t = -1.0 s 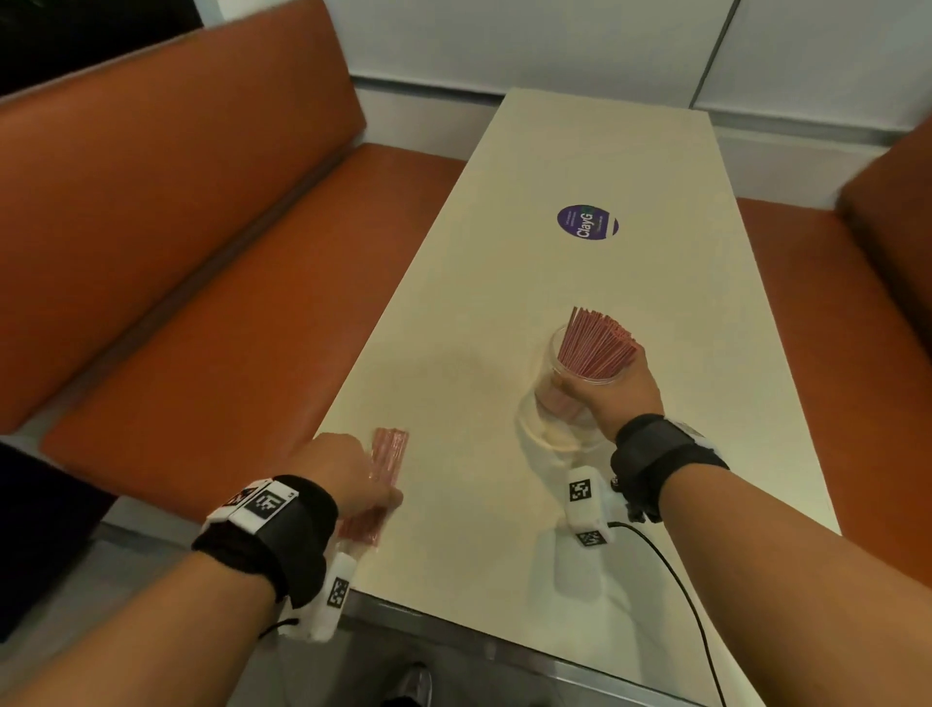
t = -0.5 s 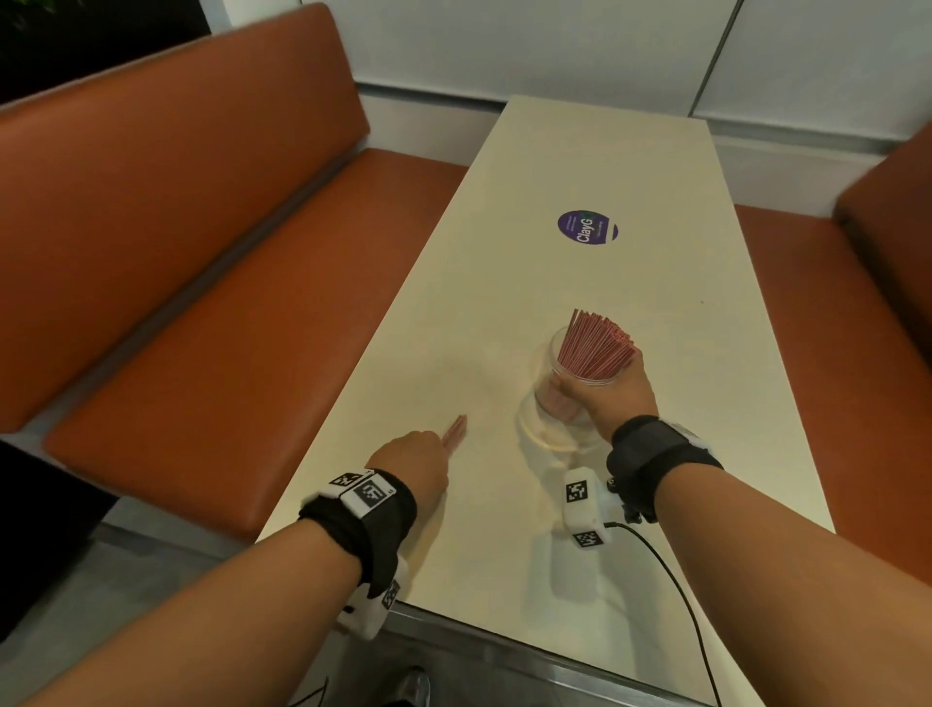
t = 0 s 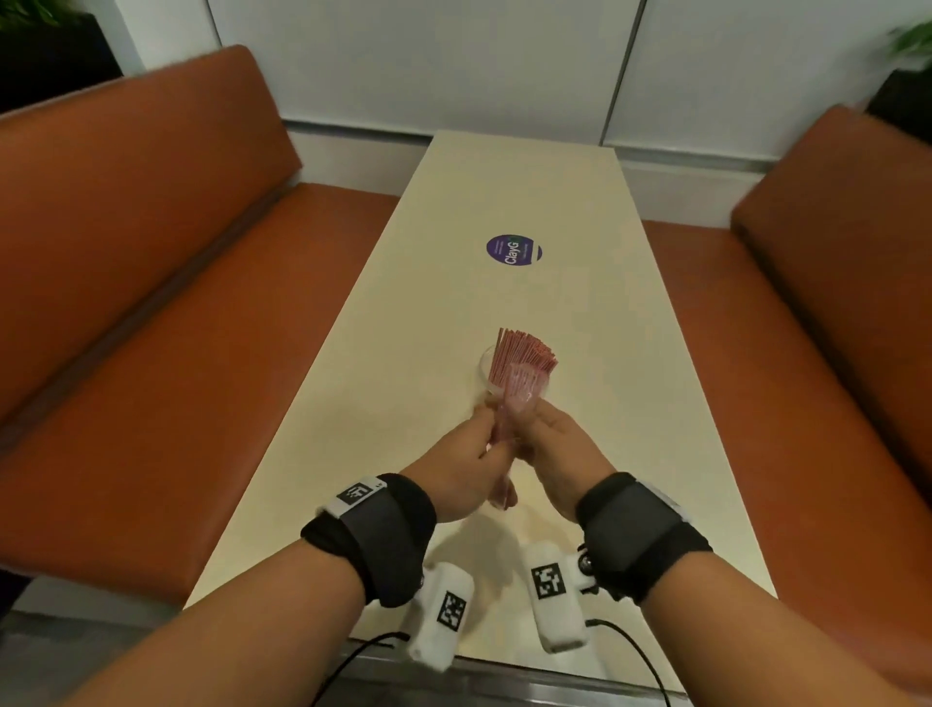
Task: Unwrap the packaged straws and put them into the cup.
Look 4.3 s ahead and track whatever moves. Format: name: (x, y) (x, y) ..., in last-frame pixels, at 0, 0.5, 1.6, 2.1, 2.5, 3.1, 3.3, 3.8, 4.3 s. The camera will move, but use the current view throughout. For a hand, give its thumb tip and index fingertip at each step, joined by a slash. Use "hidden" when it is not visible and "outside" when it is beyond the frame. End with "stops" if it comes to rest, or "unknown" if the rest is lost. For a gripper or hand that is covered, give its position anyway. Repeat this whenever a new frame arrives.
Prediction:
bundle of red straws: (513, 415) (541, 395) (420, 403) (434, 408) (442, 388) (505, 345) (526, 361) hidden hidden
clear plastic straw wrapper: (511, 423) (535, 413) (496, 459) (496, 459) (496, 459) hidden hidden hidden hidden
left hand: (516, 436)/(519, 432) (526, 453)/(531, 468) (394, 342)/(421, 370) (412, 345)/(436, 375) (422, 327)/(445, 357) (517, 290)/(521, 320) (546, 337)/(537, 360) (562, 358)/(562, 330) (556, 358)/(547, 319)
right hand: (509, 391)/(486, 411) (525, 408)/(494, 422) (527, 454)/(540, 429) (535, 443)/(536, 429) (500, 420)/(557, 388) (476, 393)/(516, 355) (486, 390)/(507, 358) (487, 392)/(525, 359) (485, 387)/(513, 359)

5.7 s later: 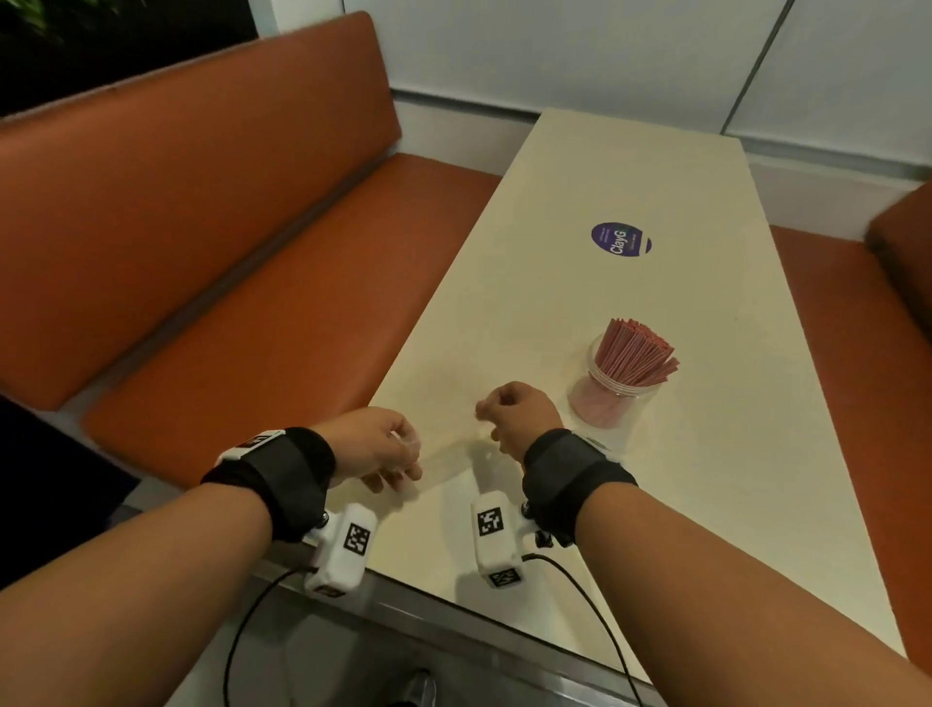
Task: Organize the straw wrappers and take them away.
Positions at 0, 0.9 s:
clear plastic straw wrapper: (446, 449) (409, 463)
left hand: (418, 455)/(419, 454) (371, 496)/(392, 494)
right hand: (477, 406)/(484, 408) (436, 449)/(426, 444)

